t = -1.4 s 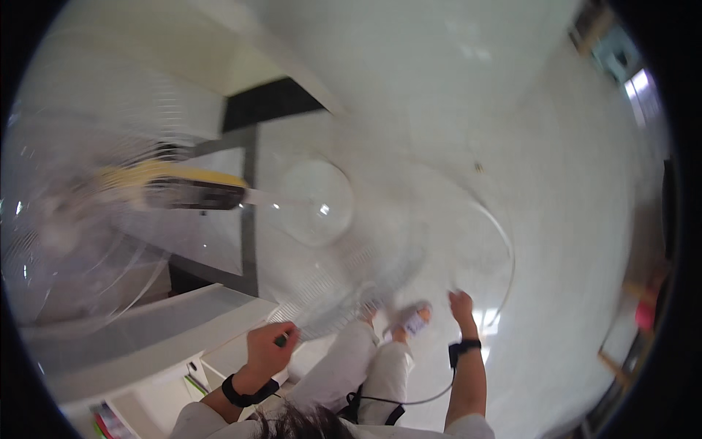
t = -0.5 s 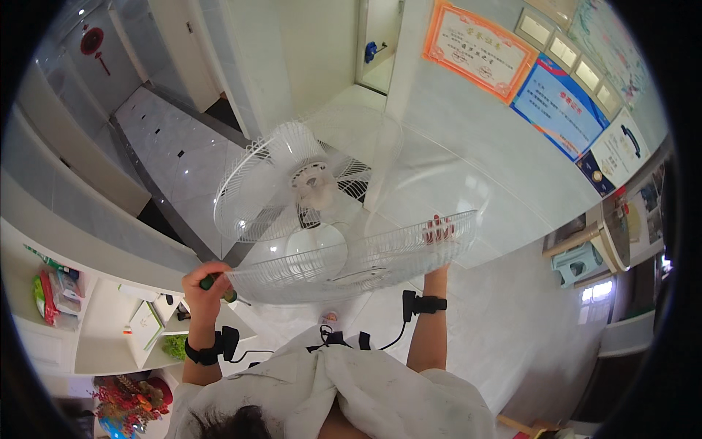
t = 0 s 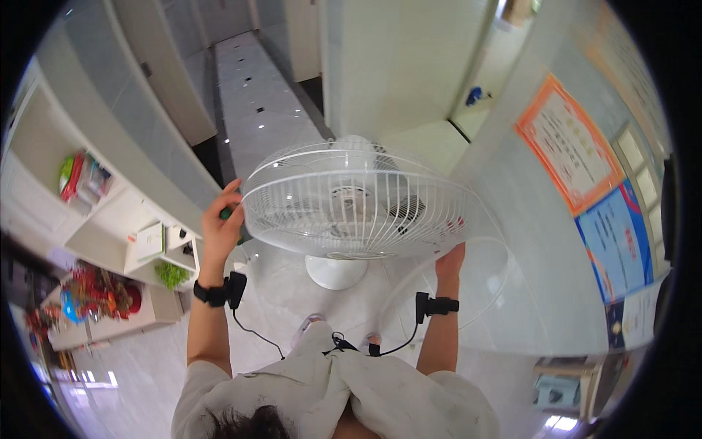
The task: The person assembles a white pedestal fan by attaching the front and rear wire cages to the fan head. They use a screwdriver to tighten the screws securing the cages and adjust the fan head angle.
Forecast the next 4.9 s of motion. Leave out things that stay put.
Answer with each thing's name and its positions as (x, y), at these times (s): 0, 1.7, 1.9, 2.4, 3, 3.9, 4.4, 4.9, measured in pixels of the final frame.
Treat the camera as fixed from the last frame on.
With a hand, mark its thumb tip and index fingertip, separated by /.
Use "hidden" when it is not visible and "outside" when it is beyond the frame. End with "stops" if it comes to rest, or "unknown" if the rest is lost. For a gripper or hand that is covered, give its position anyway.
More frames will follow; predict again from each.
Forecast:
white wire front fan cage with chrome hub: (353, 219) (275, 266) (260, 283) (258, 302) (258, 298) (262, 308) (260, 321) (259, 336)
white plastic cage rim ring: (444, 263) (366, 254) (346, 257) (332, 261) (347, 258) (435, 226) (269, 350) (266, 320)
green and yellow screwdriver: (230, 222) (217, 390) (222, 413) (237, 426) (193, 408) (224, 423) (191, 405) (183, 386)
white pedestal fan with rear cage: (351, 198) (263, 266) (246, 290) (243, 300) (244, 296) (242, 304) (242, 313) (238, 325)
left hand: (240, 206)/(242, 200) (185, 356)/(182, 351) (184, 387)/(181, 382) (203, 406)/(184, 400) (191, 391)/(188, 392) (183, 391)/(181, 391) (186, 389)/(181, 389) (188, 380)/(182, 378)
right hand: (461, 232)/(456, 219) (363, 179)/(350, 181) (336, 192)/(323, 198) (328, 200)/(316, 204) (329, 206)/(323, 210) (466, 159)/(462, 153) (275, 252)/(281, 246) (212, 201)/(227, 196)

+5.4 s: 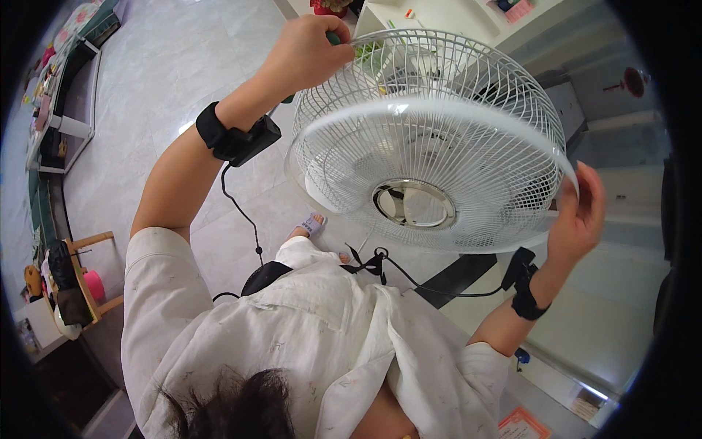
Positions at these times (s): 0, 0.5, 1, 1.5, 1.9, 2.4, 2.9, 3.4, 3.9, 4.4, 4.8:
white wire front fan cage with chrome hub: (422, 159) (441, 156) (445, 165) (444, 157) (437, 154) (432, 163) (436, 159) (433, 163) (420, 163) (413, 162) (428, 173)
white plastic cage rim ring: (430, 176) (436, 176) (442, 157) (473, 134) (429, 141) (435, 154) (439, 149) (433, 155) (424, 152) (423, 157) (433, 159)
green and yellow screwdriver: (292, 93) (295, 88) (297, 93) (293, 91) (322, 41) (327, 46) (289, 96) (289, 97) (326, 44) (282, 96) (214, 134)
white pedestal fan with rear cage: (426, 137) (443, 142) (451, 149) (449, 142) (436, 138) (438, 144) (443, 142) (442, 146) (429, 145) (420, 142) (431, 150)
left hand: (348, 50)/(343, 43) (351, 49)/(344, 44) (356, 50)/(349, 46) (345, 46)/(342, 44) (344, 47)/(341, 41) (348, 53)/(343, 48) (346, 51)/(343, 45) (347, 50)/(342, 45) (344, 52)/(338, 44) (346, 54)/(339, 51) (258, 94)/(261, 81)
right hand: (561, 177)/(567, 175) (561, 243)/(542, 250) (530, 252)/(519, 250) (577, 190)/(596, 183) (505, 99)/(497, 63) (569, 148)/(573, 164) (557, 129)/(555, 117) (553, 128)/(545, 115) (551, 135)/(545, 104) (552, 132)/(547, 112) (563, 132)/(561, 113)

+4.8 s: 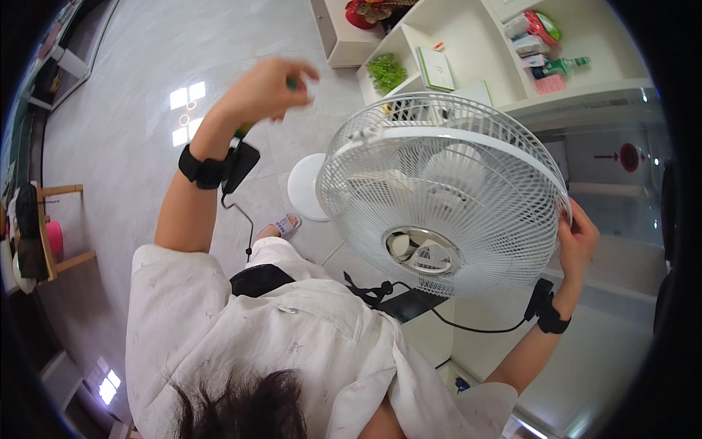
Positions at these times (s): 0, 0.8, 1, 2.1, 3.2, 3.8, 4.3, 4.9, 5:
white wire front fan cage with chrome hub: (437, 217) (440, 217) (441, 215) (443, 206) (441, 203) (441, 205) (439, 209) (433, 188) (433, 187)
white plastic cage rim ring: (444, 206) (445, 205) (443, 200) (446, 190) (449, 185) (449, 188) (448, 193) (440, 169) (438, 168)
green and yellow screwdriver: (245, 127) (303, 229) (307, 227) (315, 218) (315, 213) (315, 211) (313, 211) (346, 109) (358, 100)
white pedestal fan with rear cage: (444, 198) (445, 197) (445, 195) (448, 192) (451, 190) (449, 193) (447, 196) (440, 178) (439, 177)
left hand: (307, 100)/(311, 86) (336, 207)/(336, 214) (336, 200)/(339, 206) (325, 177)/(333, 186) (325, 163)/(336, 192) (327, 165)/(337, 184) (324, 172)/(333, 185) (375, 124)/(384, 83) (383, 120)/(398, 87)
right hand: (562, 215)/(564, 198) (575, 220)/(576, 208) (576, 220)/(578, 207) (567, 220)/(565, 208) (568, 216)/(561, 211) (565, 225)/(561, 215) (560, 225)/(557, 212) (567, 228)/(565, 210) (567, 228)/(565, 211)

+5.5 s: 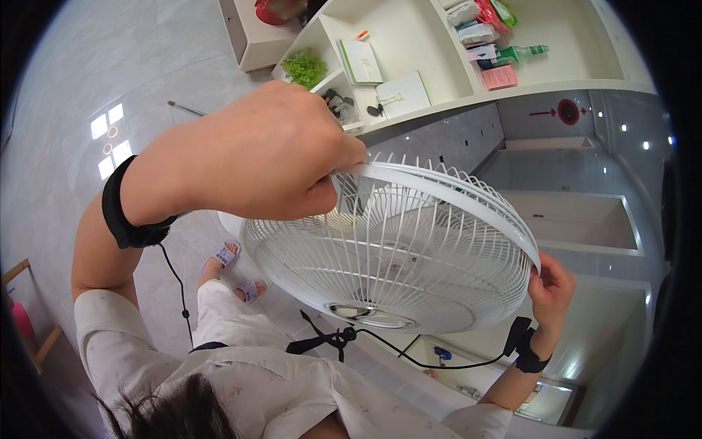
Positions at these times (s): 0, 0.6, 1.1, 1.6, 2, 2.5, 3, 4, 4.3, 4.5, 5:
white wire front fan cage with chrome hub: (384, 261) (391, 261) (397, 272) (391, 259) (390, 262) (364, 215) (355, 223) (324, 241) (330, 233) (326, 232) (337, 223)
white plastic cage rim ring: (389, 233) (398, 238) (411, 240) (395, 226) (387, 238) (351, 201) (340, 207) (309, 229) (313, 221) (309, 220) (321, 212)
green and yellow screwdriver: (197, 113) (299, 160) (200, 165) (146, 171) (231, 281) (261, 288) (267, 288) (270, 291) (273, 288) (274, 287) (279, 278)
white pedestal fan with rear cage: (393, 247) (402, 254) (412, 257) (394, 240) (392, 239) (358, 212) (349, 215) (319, 234) (325, 226) (321, 226) (332, 217)
left hand: (307, 173)/(338, 163) (342, 198)/(371, 164) (451, 208)/(468, 175) (219, 148)/(233, 119) (256, 264)/(266, 241) (256, 250)/(271, 237) (252, 247)/(266, 240) (249, 262)/(249, 243) (252, 262)/(252, 242) (253, 263)/(249, 244) (259, 252)/(258, 234)
right hand: (531, 273)/(530, 256) (528, 274)/(529, 258) (528, 273)/(528, 251) (540, 267)/(540, 251) (560, 247)/(558, 232) (574, 180)/(567, 161) (572, 195)/(565, 177) (560, 239)/(557, 204) (575, 225)/(567, 194) (570, 228)/(566, 194) (576, 220)/(576, 188)

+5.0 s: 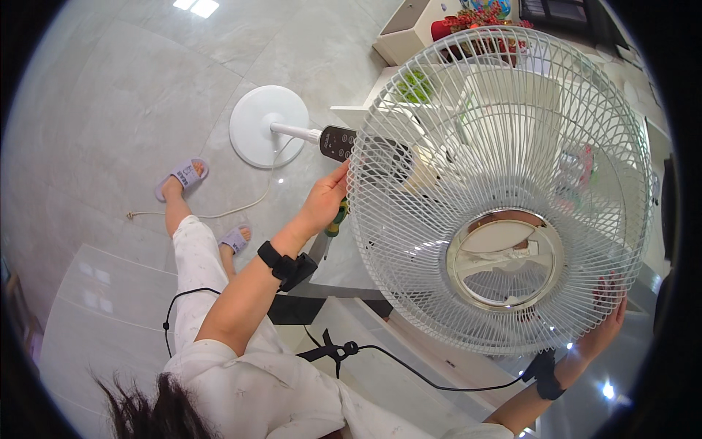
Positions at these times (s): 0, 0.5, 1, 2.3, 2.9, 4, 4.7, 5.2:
white wire front fan cage with chrome hub: (502, 211) (495, 218) (516, 231) (519, 226) (529, 201) (477, 217) stops
white plastic cage rim ring: (496, 192) (504, 193) (529, 242) (540, 235) (542, 210) (496, 235) (480, 236) (467, 231)
green and yellow screwdriver: (335, 223) (331, 221) (328, 208) (324, 222) hidden (331, 212) (334, 212) (337, 216)
white pedestal fan with rear cage: (505, 203) (498, 203) (513, 209) (540, 207) (539, 193) (477, 185) (487, 184) (495, 195)
left hand: (351, 176)/(359, 159) (341, 166)/(350, 157) (338, 142)/(351, 140) (337, 147)/(343, 135) (339, 144)/(343, 127) (346, 145)/(361, 140) (349, 148)/(359, 136) (348, 148)/(360, 148)
right hand: (615, 296)/(618, 280) (613, 291)/(616, 275) (635, 265)/(638, 250) (626, 282)/(634, 260) (611, 300)/(621, 271) (447, 346)/(472, 316) (444, 339)/(462, 321) (377, 302)/(381, 279)

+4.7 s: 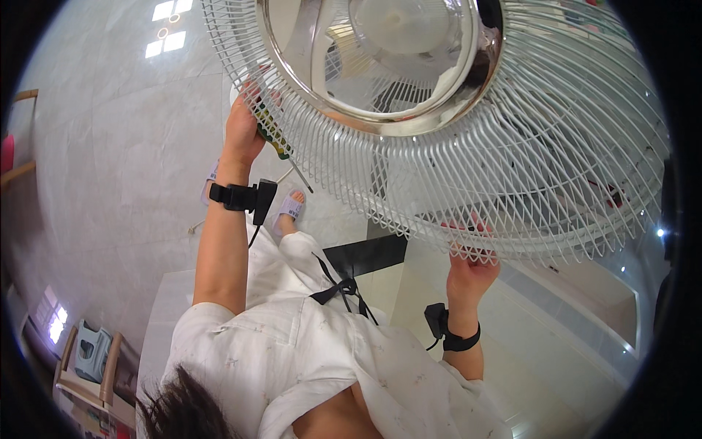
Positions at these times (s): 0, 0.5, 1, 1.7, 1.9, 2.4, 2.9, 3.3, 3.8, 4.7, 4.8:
white wire front fan cage with chrome hub: (422, 77) (434, 86) (451, 82) (453, 69) (459, 64) (471, 78) (485, 105) (464, 113) (477, 137) (468, 129) (471, 129)
white plastic cage rim ring: (439, 99) (431, 102) (433, 104) (412, 68) (418, 56) (435, 57) (479, 72) (488, 86) (503, 115) (488, 109) (491, 109)
green and yellow screwdriver: (276, 140) (278, 143) (278, 141) (277, 139) (273, 139) (258, 156) (257, 144) (268, 147) (282, 164) (287, 164) (287, 167)
white pedestal fan with rear cage: (406, 38) (441, 48) (468, 55) (454, 34) (462, 33) (478, 52) (494, 90) (462, 101) (486, 120) (474, 122) (476, 119)
left hand: (255, 86)/(267, 72) (255, 88)/(270, 81) (252, 84)/(267, 70) (255, 86)/(274, 69) (263, 86)/(281, 70) (282, 94)/(296, 73) (289, 90)/(305, 71) (286, 109)/(297, 100) (297, 121)/(308, 117) stops
right hand: (454, 245)/(478, 218) (364, 213)/(365, 188) (366, 205)/(377, 188) (356, 198)/(372, 172) (341, 185)/(352, 161) (357, 187)/(363, 169) (373, 208)/(378, 189) (521, 296)/(525, 270) (581, 294)/(592, 233) (583, 234)/(591, 222) (585, 236)/(595, 220)

